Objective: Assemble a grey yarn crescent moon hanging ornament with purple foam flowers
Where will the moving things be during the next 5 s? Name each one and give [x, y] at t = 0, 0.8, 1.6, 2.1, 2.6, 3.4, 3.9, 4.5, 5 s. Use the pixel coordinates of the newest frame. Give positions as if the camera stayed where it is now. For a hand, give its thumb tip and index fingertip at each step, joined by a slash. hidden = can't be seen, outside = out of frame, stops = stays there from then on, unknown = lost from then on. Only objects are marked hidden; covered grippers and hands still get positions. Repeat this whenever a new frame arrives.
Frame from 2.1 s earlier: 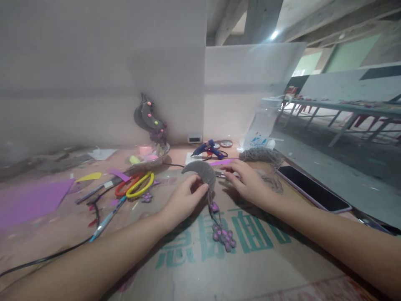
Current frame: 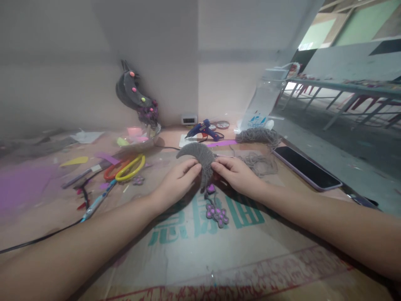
small pink thread snips: [219, 156] hidden [219, 157] [221, 145] [218, 161] [218, 163] [218, 162] [219, 157] [219, 158]
right hand: [211, 164]/[218, 176] [208, 169]/[214, 176] [222, 156]/[213, 148] [231, 148]/[226, 148] [219, 165]/[216, 157] [218, 165]/[215, 161] [218, 165]/[214, 160] [220, 161]/[216, 155] [219, 162]/[217, 156]

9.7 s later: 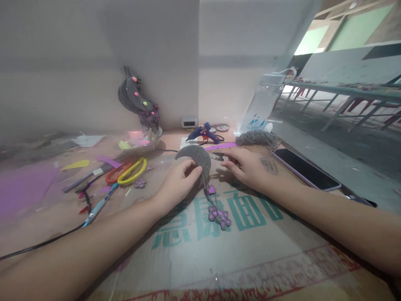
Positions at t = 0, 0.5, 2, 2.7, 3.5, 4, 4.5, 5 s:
grey yarn crescent moon with purple flower pendants: [199, 156] [203, 171] stops
loose tangle of grey yarn: [269, 166] [269, 166] [262, 178] [275, 173] [264, 171] [268, 170] stops
left hand: [201, 167]/[198, 175] [194, 177]/[191, 188] [192, 176]/[194, 173] [229, 168]/[232, 149] [208, 180]/[203, 193] [211, 182]/[205, 194] [192, 187]/[192, 186] [190, 164]/[187, 167]
right hand: [222, 161]/[217, 154] [222, 162]/[216, 154] [246, 178]/[252, 178] [242, 156]/[250, 160] [256, 148]/[257, 152] [209, 182]/[199, 169] [216, 176]/[212, 178] [217, 177]/[216, 183]

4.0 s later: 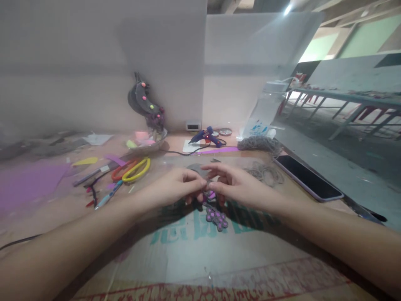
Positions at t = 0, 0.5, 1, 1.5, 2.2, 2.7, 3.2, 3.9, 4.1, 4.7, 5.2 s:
grey yarn crescent moon with purple flower pendants: [200, 170] [200, 170] [200, 170] [196, 167] [196, 163] stops
left hand: [210, 184]/[204, 196] [191, 188]/[192, 188] [191, 166]/[188, 169] [180, 151]/[184, 149] [206, 181]/[204, 179] [203, 177]/[205, 177] [201, 178]/[206, 184] [204, 178]/[203, 193] [207, 180]/[204, 194] [207, 186]/[204, 188] [204, 178]/[206, 181]
right hand: [208, 184]/[199, 171] [216, 179]/[212, 180] [217, 180]/[216, 186] [212, 181]/[208, 186] [215, 178]/[213, 181] [213, 181]/[210, 183] [214, 182]/[211, 184] [211, 184]/[210, 187] [211, 185]/[210, 187] [214, 184]/[210, 187] [215, 179]/[212, 182]

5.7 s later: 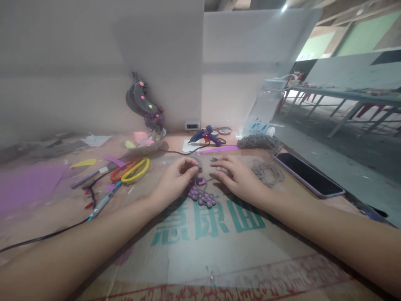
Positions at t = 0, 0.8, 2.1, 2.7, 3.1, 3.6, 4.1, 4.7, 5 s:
blue hot glue gun: [206, 134] [206, 134] [212, 127] [241, 155] [240, 163] [239, 166] stops
right hand: [216, 172]/[210, 167] [235, 152]/[231, 143] [210, 137]/[213, 139] [234, 164]/[237, 169] [232, 171]/[230, 170] [234, 174]/[238, 181] [231, 175]/[237, 180] stops

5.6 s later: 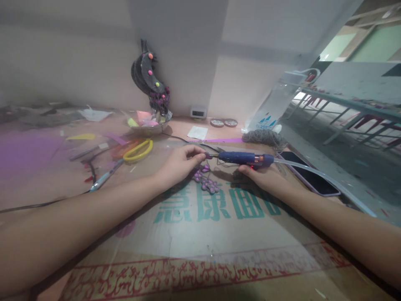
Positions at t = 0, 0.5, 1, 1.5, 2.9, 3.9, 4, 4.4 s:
small pink thread snips: [230, 156] [230, 156] [230, 156] [230, 156] hidden [230, 155] [229, 155] [221, 149]
blue hot glue gun: [244, 159] [244, 159] [248, 155] [233, 116] [220, 122] stops
left hand: [207, 156]/[205, 159] [207, 156]/[205, 158] [204, 154]/[203, 156] [205, 155]/[204, 157] [200, 146]/[199, 149] [206, 152]/[203, 154] stops
right hand: [235, 166]/[240, 171] [235, 167]/[237, 168] [241, 161]/[240, 168] [227, 125]/[227, 124] [214, 161]/[206, 162] [230, 151]/[221, 153] [231, 152]/[222, 153] [223, 162]/[220, 166]

